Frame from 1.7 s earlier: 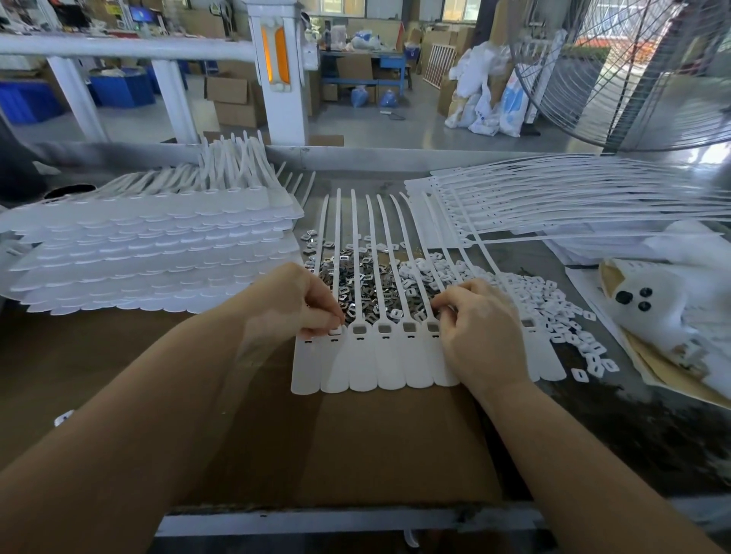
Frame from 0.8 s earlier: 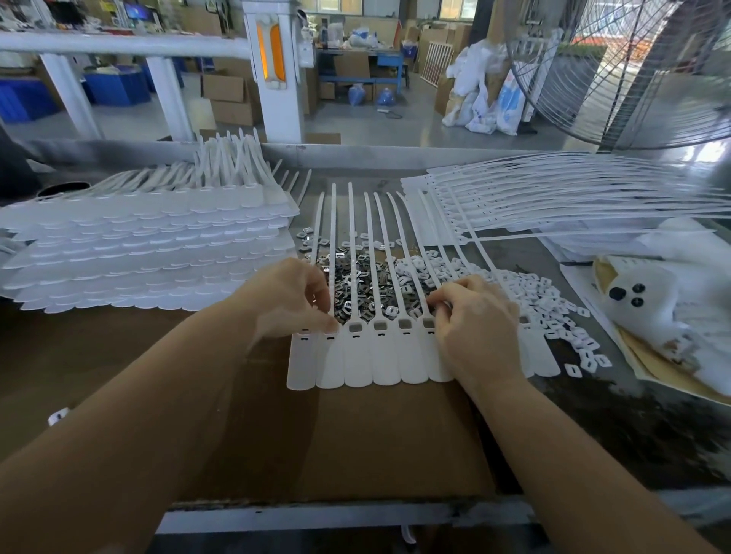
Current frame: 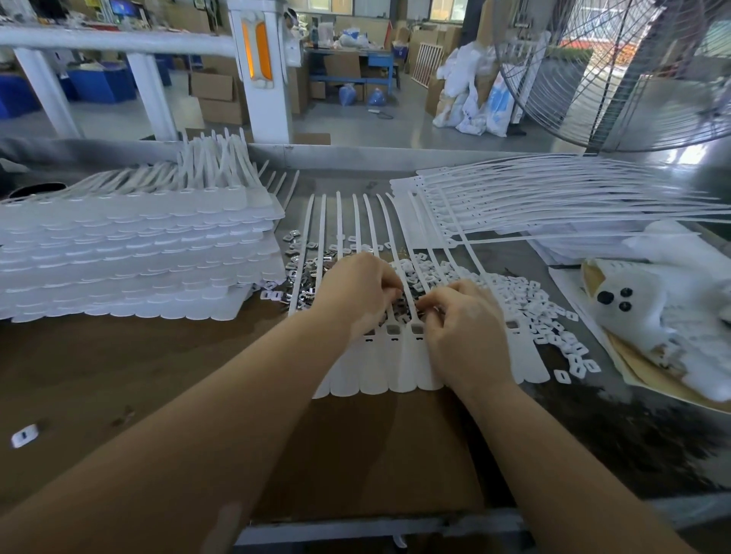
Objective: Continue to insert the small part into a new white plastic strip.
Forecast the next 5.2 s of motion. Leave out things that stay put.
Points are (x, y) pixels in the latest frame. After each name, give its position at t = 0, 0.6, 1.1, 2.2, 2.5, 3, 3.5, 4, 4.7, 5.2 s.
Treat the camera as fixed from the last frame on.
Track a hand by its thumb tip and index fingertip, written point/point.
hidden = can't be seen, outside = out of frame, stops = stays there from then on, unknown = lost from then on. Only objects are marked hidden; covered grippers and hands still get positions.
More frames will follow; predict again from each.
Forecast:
small white locking insert: hidden (395, 292) (361, 299) (343, 329) stops
small white locking insert: hidden hidden hidden hidden hidden hidden (380, 313) (370, 289) (371, 305) (369, 327)
left hand: (392, 282)/(401, 288) (395, 279)/(399, 282) (359, 299)/(364, 298) (351, 325)/(345, 321) (350, 331)/(339, 319) (364, 301)/(363, 302) (386, 311)/(389, 313) (365, 291)/(373, 283) (371, 305)/(377, 299) (369, 323)/(378, 324)

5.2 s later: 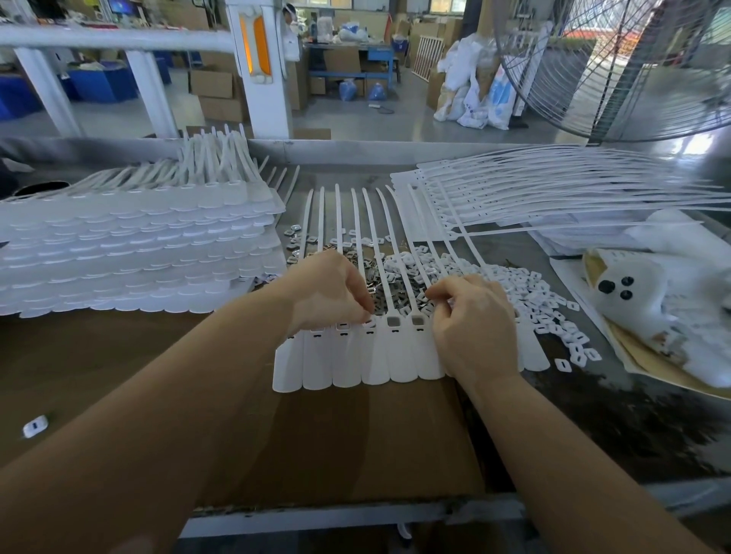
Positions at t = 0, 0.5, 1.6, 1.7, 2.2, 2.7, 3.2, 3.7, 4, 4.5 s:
small white locking insert: hidden hidden hidden (395, 280) (390, 261) (386, 270) (400, 301) (396, 318) (395, 321) hidden
left hand: (370, 315)/(379, 315) (371, 320)/(377, 316) (388, 268)/(395, 270) (393, 269)/(396, 269) (387, 261)/(390, 258) (383, 280)/(388, 269) (401, 300)/(409, 297) (402, 313)/(403, 312) (404, 318)/(400, 311) (393, 310)/(390, 311)

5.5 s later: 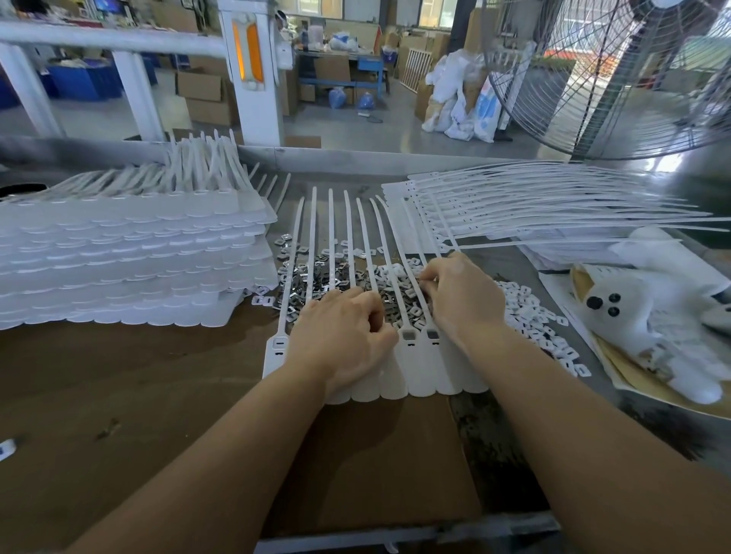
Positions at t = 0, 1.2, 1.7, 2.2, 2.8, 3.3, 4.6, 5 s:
small white locking insert: (419, 280) (407, 330) (407, 333) (409, 327) (408, 334) stops
small white locking insert: hidden hidden hidden hidden (404, 283) (412, 281) (430, 327) (431, 329)
right hand: (431, 276)/(421, 278) (404, 322)/(393, 322) (405, 329)/(397, 326) (409, 321)/(405, 317) (410, 287)/(399, 279) (418, 278)/(412, 276) (429, 321)/(422, 323) (428, 326)/(422, 324)

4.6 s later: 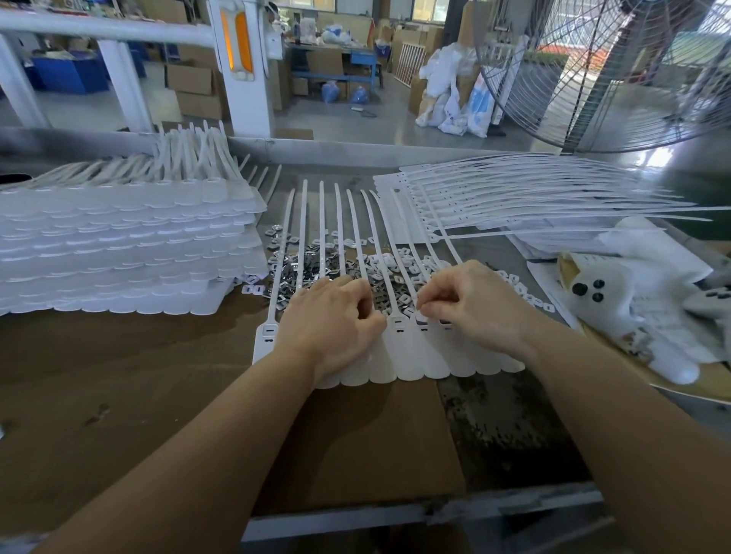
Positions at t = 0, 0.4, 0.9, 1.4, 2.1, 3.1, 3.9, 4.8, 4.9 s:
small white locking insert: hidden hidden hidden hidden (415, 274) (442, 313) stops
right hand: (418, 308)/(411, 309) (417, 313)/(411, 311) (413, 318)/(412, 315) (413, 317)/(416, 314) (420, 274)/(406, 269) (441, 308)/(436, 310) (440, 310)/(434, 309) (438, 314)/(432, 312) (438, 316)/(434, 313)

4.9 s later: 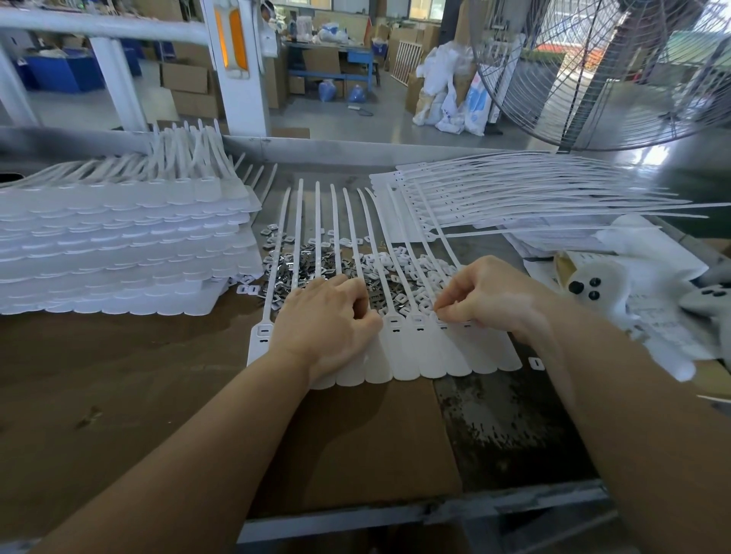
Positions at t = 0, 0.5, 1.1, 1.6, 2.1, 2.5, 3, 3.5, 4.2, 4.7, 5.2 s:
small white locking insert: hidden hidden (396, 295) (418, 292) (436, 285) (462, 309) (458, 310) (461, 313) (447, 311) stops
left hand: (375, 301)/(363, 309) (376, 301)/(363, 311) (378, 300)/(362, 310) (377, 305)/(363, 312) (376, 305)/(361, 311) (374, 303)/(361, 310) (374, 303)/(361, 311) (373, 304)/(361, 311) (358, 305)/(347, 311) (356, 309)/(355, 305) (358, 311)/(356, 305)
right hand: (434, 315)/(430, 312) (430, 298)/(425, 297) (400, 290)/(387, 291) (417, 291)/(413, 291) (437, 285)/(430, 286) (459, 303)/(455, 304) (451, 304)/(450, 308) (451, 313)/(457, 302) (444, 309)/(444, 306) (450, 308)/(444, 306) (453, 305)/(446, 304)

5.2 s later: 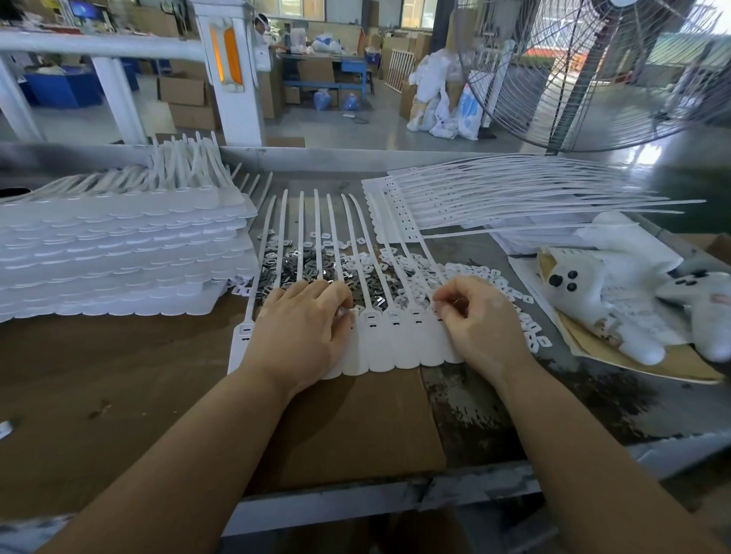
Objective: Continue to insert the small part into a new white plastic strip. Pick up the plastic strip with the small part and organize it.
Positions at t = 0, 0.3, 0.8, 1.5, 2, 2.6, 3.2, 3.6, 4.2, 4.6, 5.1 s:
small white locking insert: hidden hidden (470, 291) (462, 296) (461, 295) (463, 296) (460, 307) (457, 305) (457, 307) hidden hidden
left hand: (349, 307)/(348, 302) (350, 307)/(348, 301) (352, 307)/(348, 304) (352, 308)/(350, 303) (352, 308)/(348, 303) (353, 308)/(350, 302) (352, 308)/(348, 302) (349, 306)/(347, 303) (348, 306)/(348, 301) (339, 298)/(343, 287) (290, 302)/(265, 279)
right hand: (440, 300)/(433, 300) (488, 294)/(473, 281) (477, 285)/(468, 280) (467, 292)/(462, 289) (463, 292)/(458, 286) (464, 292)/(457, 291) (465, 297)/(455, 303) (459, 299)/(449, 301) (453, 304)/(452, 298) (460, 291)/(450, 292) (445, 287)/(442, 293)

